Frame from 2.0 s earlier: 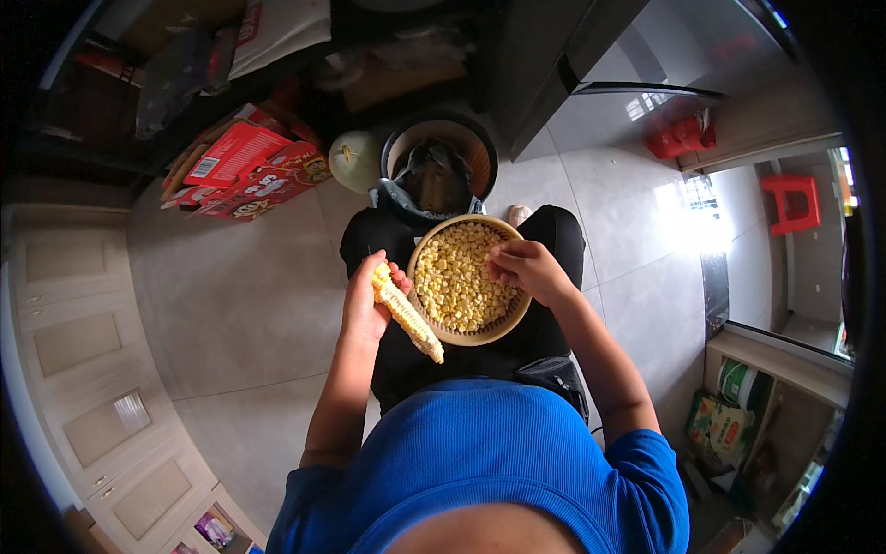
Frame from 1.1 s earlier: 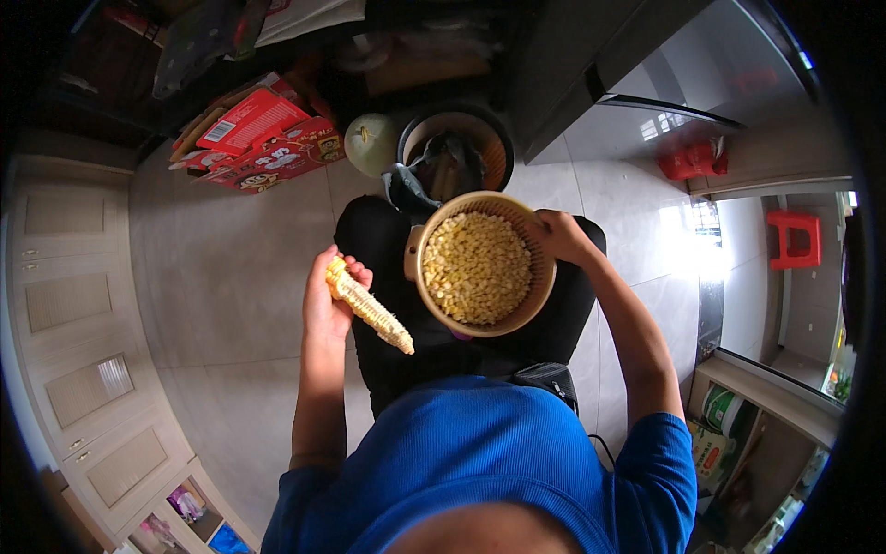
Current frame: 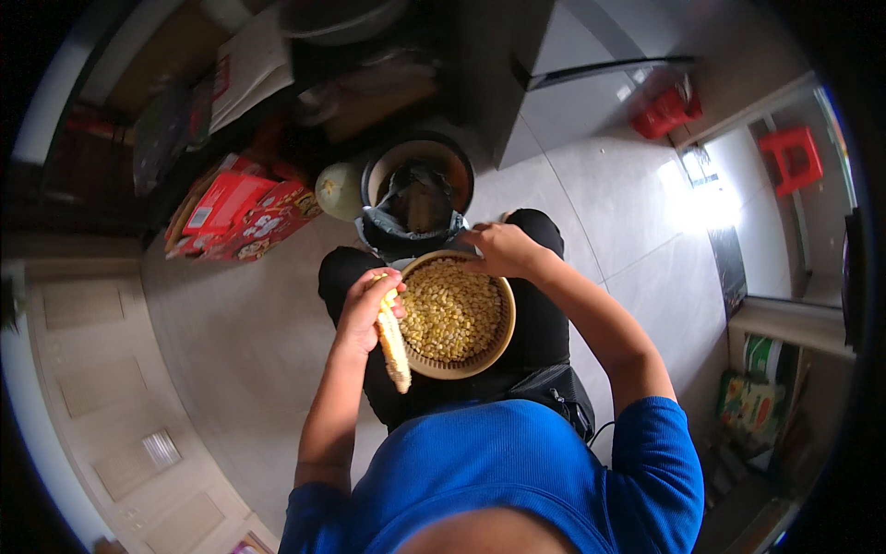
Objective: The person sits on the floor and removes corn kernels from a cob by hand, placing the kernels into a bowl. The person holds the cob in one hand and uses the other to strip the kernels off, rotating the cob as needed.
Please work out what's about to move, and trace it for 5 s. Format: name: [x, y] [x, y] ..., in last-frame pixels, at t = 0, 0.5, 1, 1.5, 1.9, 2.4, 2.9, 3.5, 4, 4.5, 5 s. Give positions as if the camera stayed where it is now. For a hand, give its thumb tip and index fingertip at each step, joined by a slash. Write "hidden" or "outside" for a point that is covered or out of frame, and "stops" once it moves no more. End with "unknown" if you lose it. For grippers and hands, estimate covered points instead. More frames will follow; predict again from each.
partly shelled corn cob: [392, 339] [377, 265] [344, 295] [345, 312] [365, 300] [388, 275] [277, 389] [300, 430] [302, 457] [293, 386] [365, 301]
tan strainer bowl of corn kernels: [451, 314] [416, 322] [388, 345] [398, 355] [420, 336] [434, 326] [383, 386] [373, 388] [366, 426] [377, 338] [465, 317]
left hand: [394, 276]/[395, 276] [389, 274]/[387, 256] [355, 300]/[355, 286] [356, 316]/[351, 300] [376, 303]/[374, 286] [390, 290]/[386, 284] [314, 376]/[309, 376] [307, 410]/[299, 417] [303, 442]/[284, 442] [311, 359]/[307, 364] [414, 281]/[409, 280]
right hand: [465, 256]/[466, 239] [551, 286]/[549, 288] [500, 321]/[495, 308] [491, 316]/[490, 319] [548, 281]/[545, 284] [467, 338]/[450, 334] [467, 261]/[470, 260] [456, 268]/[453, 265] [437, 280]/[436, 280] [451, 302]/[449, 298] [466, 312]/[452, 302]

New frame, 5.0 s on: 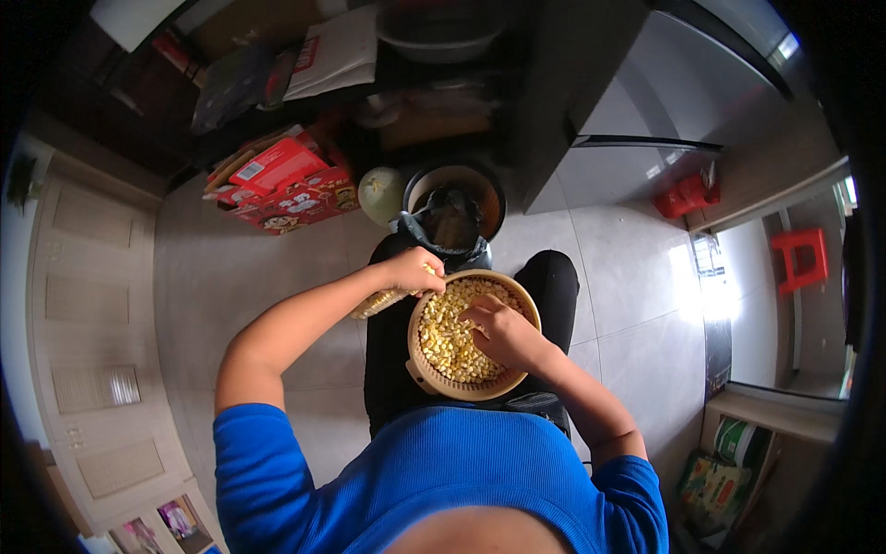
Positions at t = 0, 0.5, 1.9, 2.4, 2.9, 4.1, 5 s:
partly shelled corn cob: [389, 294] [400, 252] [473, 324] [488, 333] [471, 311] [488, 305] [493, 317]
tan strainer bowl of corn kernels: [473, 335] [469, 320] stops
left hand: [440, 288]/[434, 286] [418, 193]/[422, 208] [448, 271]/[480, 273] [471, 289]/[479, 294] [461, 291]/[471, 300] [465, 257]/[477, 267] [479, 270]/[482, 278]
right hand: [482, 324]/[472, 312] [499, 273]/[496, 264] [495, 302]/[495, 285] [474, 312]/[470, 291] [472, 320]/[474, 302] [495, 280]/[492, 275] [482, 296]/[485, 289]

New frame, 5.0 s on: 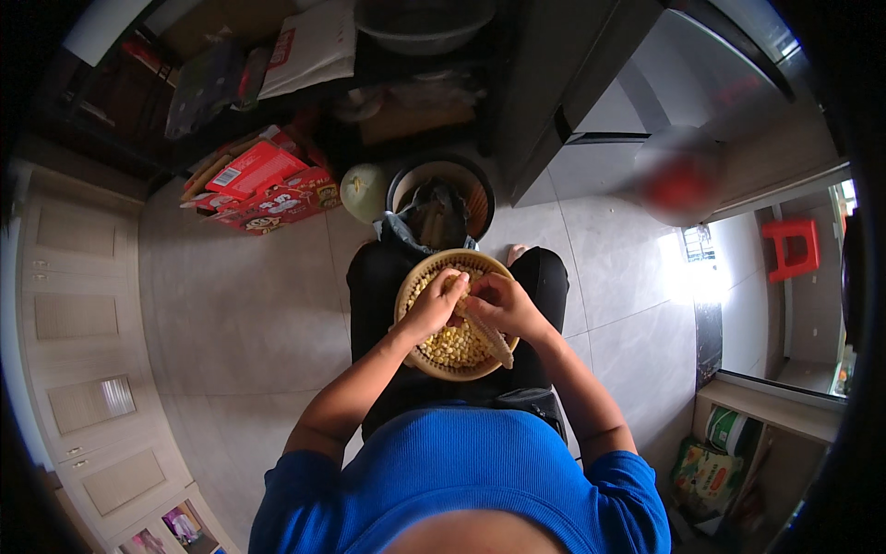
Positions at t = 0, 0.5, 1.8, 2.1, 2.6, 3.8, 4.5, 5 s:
partly shelled corn cob: [482, 323] [487, 334] [480, 337] [485, 334] [482, 337] [479, 333] [471, 325] [449, 312]
left hand: [466, 276]/[469, 282] [466, 277]/[471, 285] [463, 276]/[459, 289] [461, 273]/[462, 289] [457, 276]/[459, 293] [449, 281]/[457, 293] [434, 276]/[444, 286] [433, 260]/[428, 277]
right hand: [470, 303]/[473, 294] [479, 307]/[478, 295] [469, 314]/[469, 302] [458, 313]/[469, 299] [468, 314]/[466, 302] [465, 304]/[464, 301] [471, 291]/[464, 291] [471, 313]/[461, 311]

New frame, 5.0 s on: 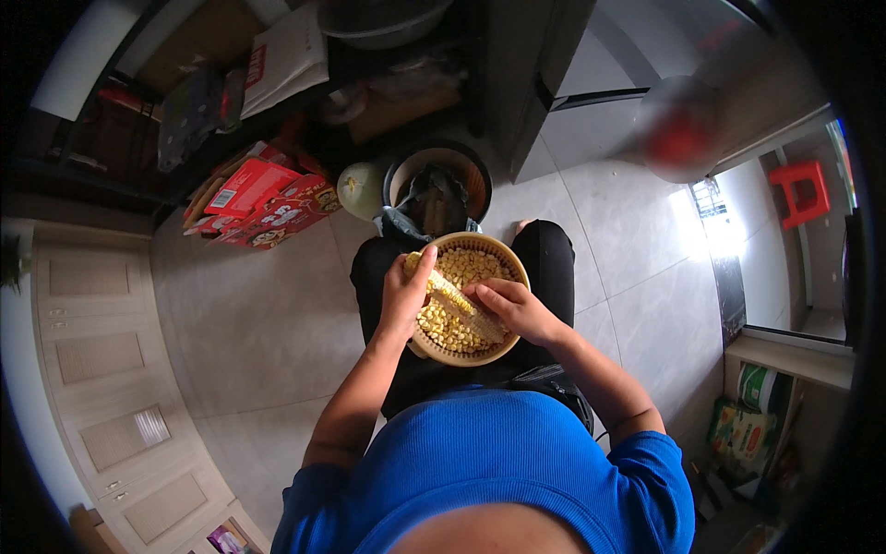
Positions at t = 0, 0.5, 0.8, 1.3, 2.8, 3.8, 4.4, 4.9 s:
partly shelled corn cob: [454, 298] [450, 299] [453, 299] [456, 305] [454, 304] [456, 316] stops
left hand: [430, 248]/[429, 265] [435, 249]/[428, 256] [439, 248]/[431, 253] [449, 251]/[437, 256] [431, 240]/[430, 260] [454, 256]/[447, 265] stops
right hand: [475, 296]/[467, 295] [467, 302]/[467, 304] [470, 293]/[465, 293] [465, 291]/[460, 292] [469, 290]/[466, 285] [460, 300]/[461, 284] stops

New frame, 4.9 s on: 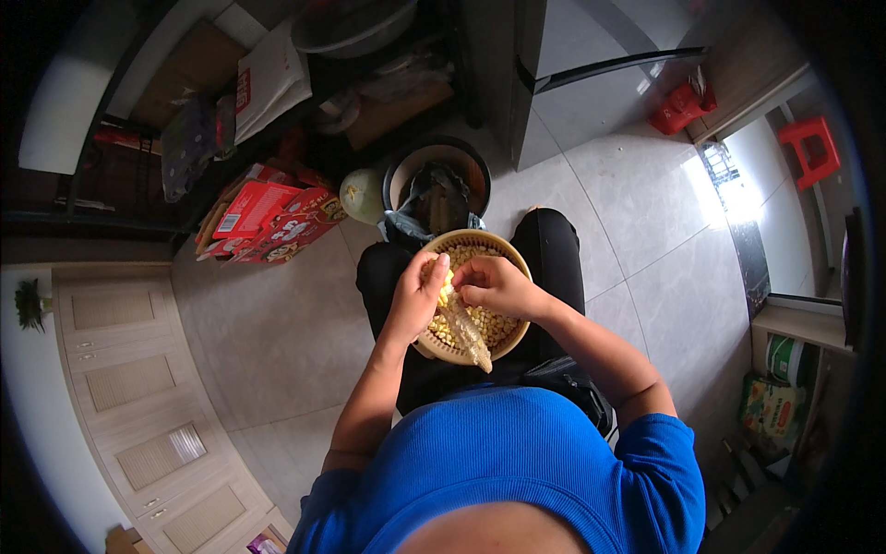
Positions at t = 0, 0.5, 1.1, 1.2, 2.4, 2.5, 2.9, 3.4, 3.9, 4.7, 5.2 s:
partly shelled corn cob: [461, 321] [457, 315] [463, 317] [463, 317] [465, 303] [462, 308] [460, 304] [451, 294] [455, 309] [459, 303] [447, 313]
left hand: [442, 259]/[447, 268] [421, 257]/[436, 269] [426, 261]/[439, 265] [425, 261]/[439, 266] [412, 261]/[436, 261] [414, 262]/[436, 265] [421, 267]/[436, 270] [421, 269]/[433, 266] [406, 263]/[432, 263] [416, 268]/[437, 263] [417, 245]/[445, 255]
right hand: [462, 292]/[454, 284] [451, 298]/[453, 290] [442, 292]/[446, 272] [442, 292]/[447, 273] [454, 280]/[454, 266] [445, 289]/[452, 272] [440, 293]/[445, 274] [443, 293]/[447, 272] [469, 286]/[465, 268] [441, 287]/[438, 262] [460, 282]/[455, 252]

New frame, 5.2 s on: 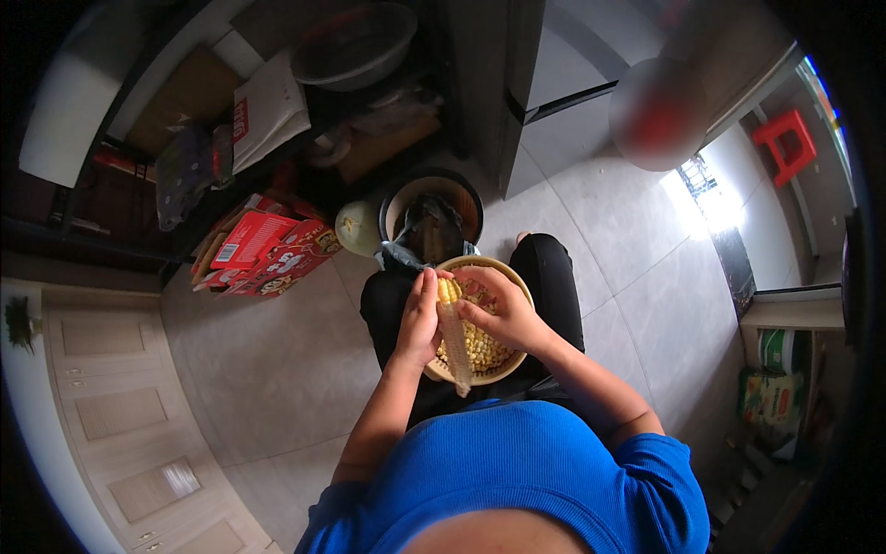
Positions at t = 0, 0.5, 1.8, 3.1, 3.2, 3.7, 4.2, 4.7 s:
partly shelled corn cob: [454, 334] [448, 343] [455, 316] [463, 326] [465, 323] [464, 320] [438, 323] [438, 289]
left hand: [423, 270]/[449, 279] [463, 317]/[444, 284] [430, 297]/[427, 283] [442, 300]/[436, 290] [440, 298]/[436, 289] [431, 296]/[433, 286] [399, 311]/[397, 300] [409, 318]/[394, 297]
right hand: [466, 303]/[460, 275] [477, 315]/[464, 292] [458, 317]/[456, 305] [455, 318]/[458, 300] [457, 319]/[460, 301] [463, 313]/[458, 300] [484, 320]/[484, 315] [453, 305]/[443, 305]

